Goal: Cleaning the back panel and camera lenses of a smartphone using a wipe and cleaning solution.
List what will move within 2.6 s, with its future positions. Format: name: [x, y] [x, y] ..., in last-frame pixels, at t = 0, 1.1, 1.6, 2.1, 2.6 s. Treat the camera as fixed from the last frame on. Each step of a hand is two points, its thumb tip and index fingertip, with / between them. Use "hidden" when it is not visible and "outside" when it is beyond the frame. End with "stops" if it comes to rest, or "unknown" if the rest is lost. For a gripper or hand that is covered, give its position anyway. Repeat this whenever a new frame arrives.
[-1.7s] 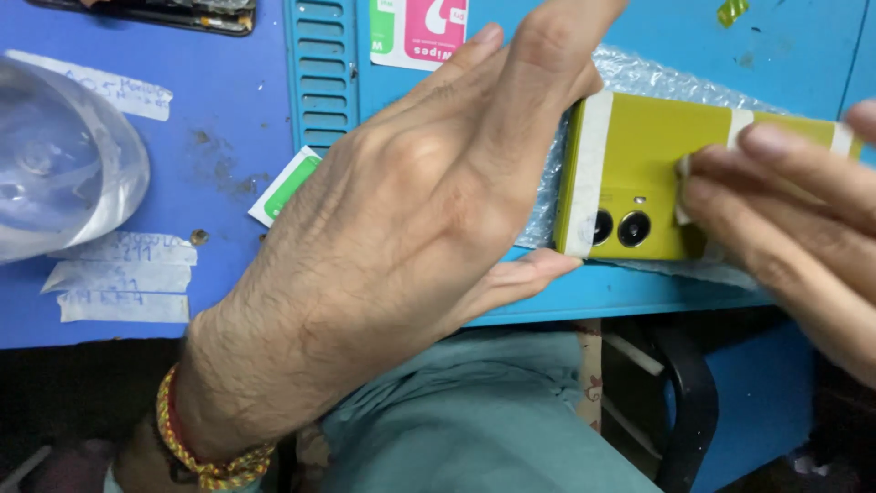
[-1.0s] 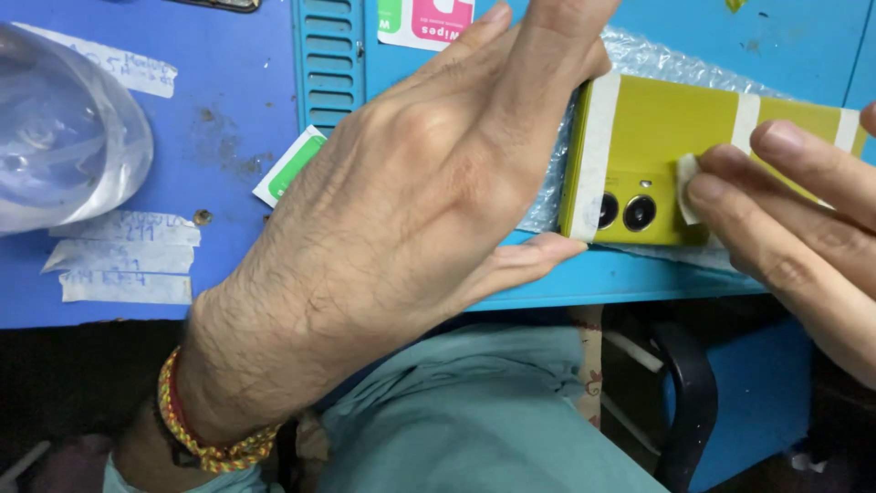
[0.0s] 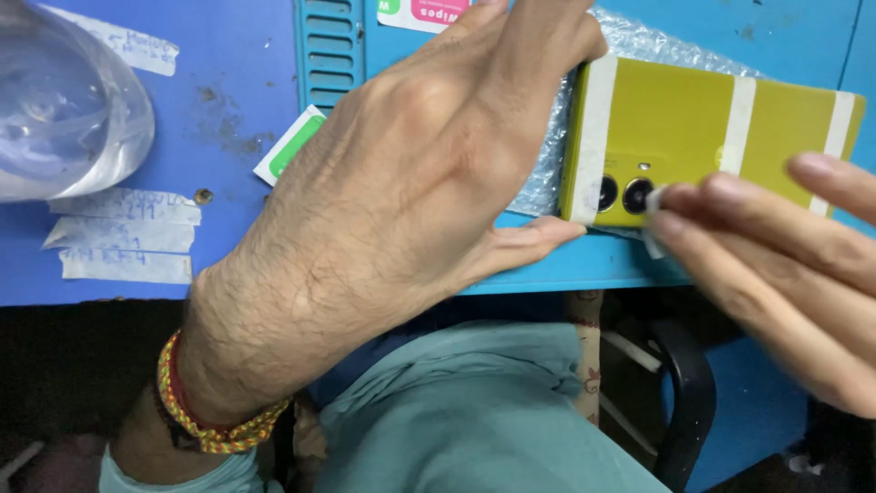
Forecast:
small white cleaning wipe: [654, 223] hidden hidden [611, 226] [778, 139]
left hand: [568, 220]/outside [561, 196]/outside [566, 194]/outside [567, 202]/outside [561, 208]/outside

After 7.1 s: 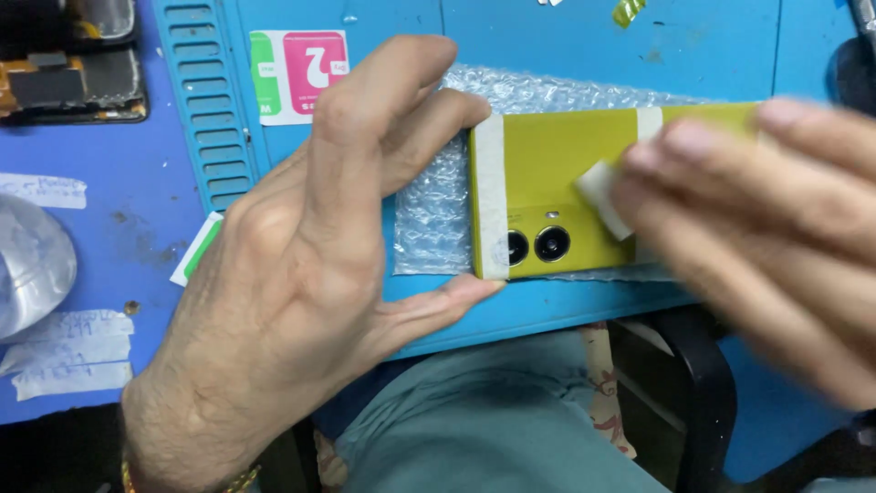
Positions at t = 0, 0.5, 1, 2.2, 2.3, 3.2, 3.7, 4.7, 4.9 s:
small white cleaning wipe: [604, 199] [710, 224] [780, 241] [687, 357] [682, 384] outside outside outside outside
clear plastic spray bottle: [27, 267] [27, 267] [27, 267] [27, 267] [27, 267] [27, 267] [208, 485] hidden hidden
left hand: [486, 276]/[425, 63] [484, 278]/[425, 55] [488, 328]/[451, 114] [678, 443]/[678, 443] [668, 491]/[698, 478] outside outside outside outside

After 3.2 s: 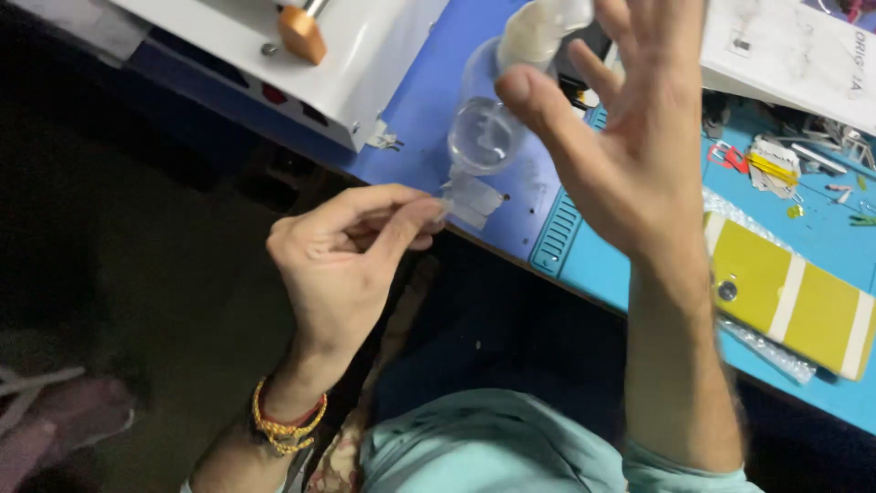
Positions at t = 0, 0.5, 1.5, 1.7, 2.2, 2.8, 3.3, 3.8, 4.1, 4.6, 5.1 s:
small white cleaning wipe: [445, 208] [413, 222] [488, 255] [586, 329] [730, 340] [862, 349] [803, 335] [853, 359] [850, 363] [824, 365] [866, 380]
clear plastic spray bottle: [501, 96] [509, 337] [536, 67] stops
left hand: [430, 208]/[428, 199] [401, 232]/[400, 212] [477, 265]/[462, 244] [562, 340]/[559, 314] [737, 446]/[766, 452] [785, 378]/[824, 267] [763, 369]/[802, 277] [764, 375]/[801, 283] [754, 379]/[800, 284] [761, 376]/[804, 282] [757, 375]/[805, 278]
right hand: [495, 121]/outside [492, 308]/[463, 270] [550, 267]/[610, 230] [605, 355]/[626, 335] [736, 455]/[765, 436] outside outside/[861, 358] outside/[854, 368] outside/[858, 367] [857, 391]/[847, 366] outside/[875, 376]

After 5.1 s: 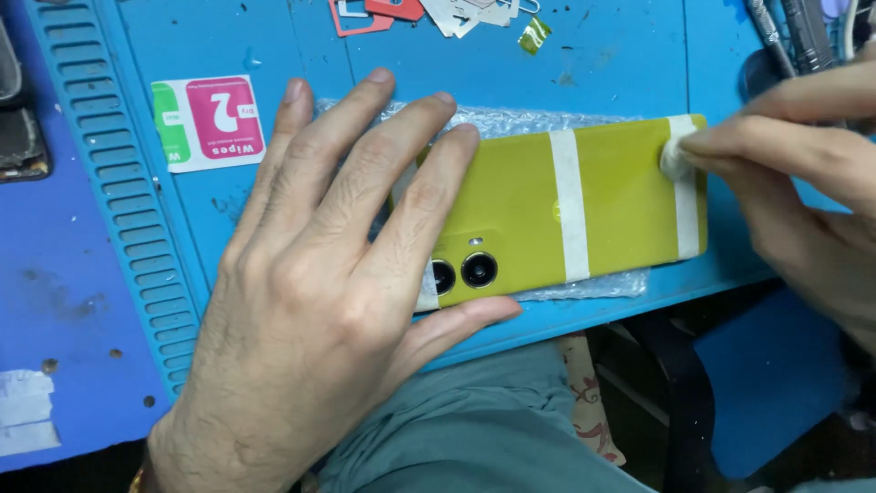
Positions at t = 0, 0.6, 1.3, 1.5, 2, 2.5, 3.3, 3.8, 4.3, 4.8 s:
small white cleaning wipe: [675, 156] [640, 196] [616, 362] [666, 317] [634, 376] [701, 147] [653, 231] [575, 256] [643, 237] [599, 256]
left hand: [509, 311]/[465, 132] [512, 304]/[463, 128] [504, 321]/[460, 129] [539, 355]/[503, 195] [616, 404]/[645, 401] [565, 307]/[535, 164] [576, 304]/[542, 134] [567, 314]/[543, 129] [571, 310]/[546, 125] [576, 313]/[547, 128]
right hand: [698, 156]/[680, 150] [682, 200]/[659, 186] [649, 366]/[638, 355] [698, 311]/[708, 296] [658, 362]/[661, 310] [719, 165]/[740, 155] [703, 258]/[654, 245] [636, 271]/[597, 269] [669, 261]/[647, 258] [626, 266]/[611, 265]

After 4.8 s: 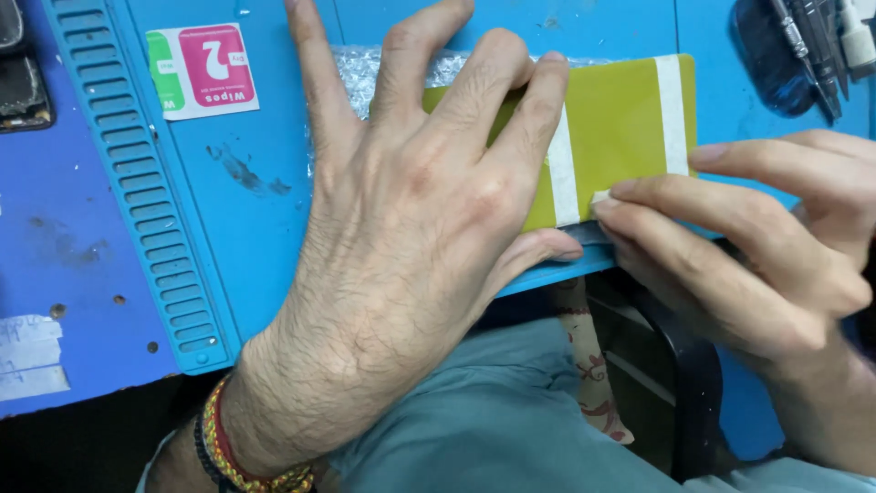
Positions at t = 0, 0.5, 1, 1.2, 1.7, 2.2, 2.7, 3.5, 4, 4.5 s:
small white cleaning wipe: [600, 201] [608, 202] [666, 200] [650, 200] [633, 200] [634, 194] [636, 198] [650, 211] [657, 204] [660, 205]
left hand: [578, 249]/[549, 54] [579, 242]/[548, 48] [579, 241]/[543, 47] [581, 242]/[539, 49] [580, 247]/[535, 47] [582, 262]/[545, 60] [582, 270]/[554, 69] [584, 275]/[559, 74] [585, 273]/[559, 70] [580, 278]/[558, 77]
right hand: [626, 210]/[612, 208] [628, 219]/[614, 210] [672, 195]/[674, 204] [649, 207]/[664, 212] [679, 231]/[628, 226] [672, 223]/[626, 226] [673, 238]/[628, 224] [713, 270]/[644, 243] [690, 249]/[656, 239] [704, 257]/[655, 241]

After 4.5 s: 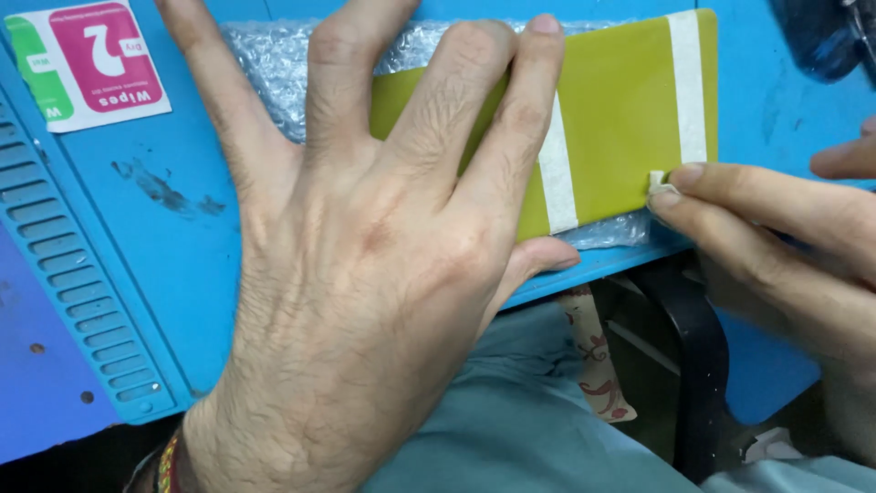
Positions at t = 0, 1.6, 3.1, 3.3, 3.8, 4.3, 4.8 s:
small white cleaning wipe: [660, 183] [679, 148] [620, 127] [723, 44] [710, 60] [606, 125] [588, 102]
left hand: [570, 279]/[532, 36] [588, 278]/[563, 33] [595, 277]/[575, 30] [593, 274]/[572, 35] [611, 243]/[581, 9] [541, 158]/outside [542, 192]/outside
right hand: [709, 239]/[654, 225] [719, 206]/[677, 189] [749, 65]/[730, 55] [760, 72]/[730, 62] [746, 103]/[717, 72] [715, 151]/[674, 122] [700, 127]/[636, 109]

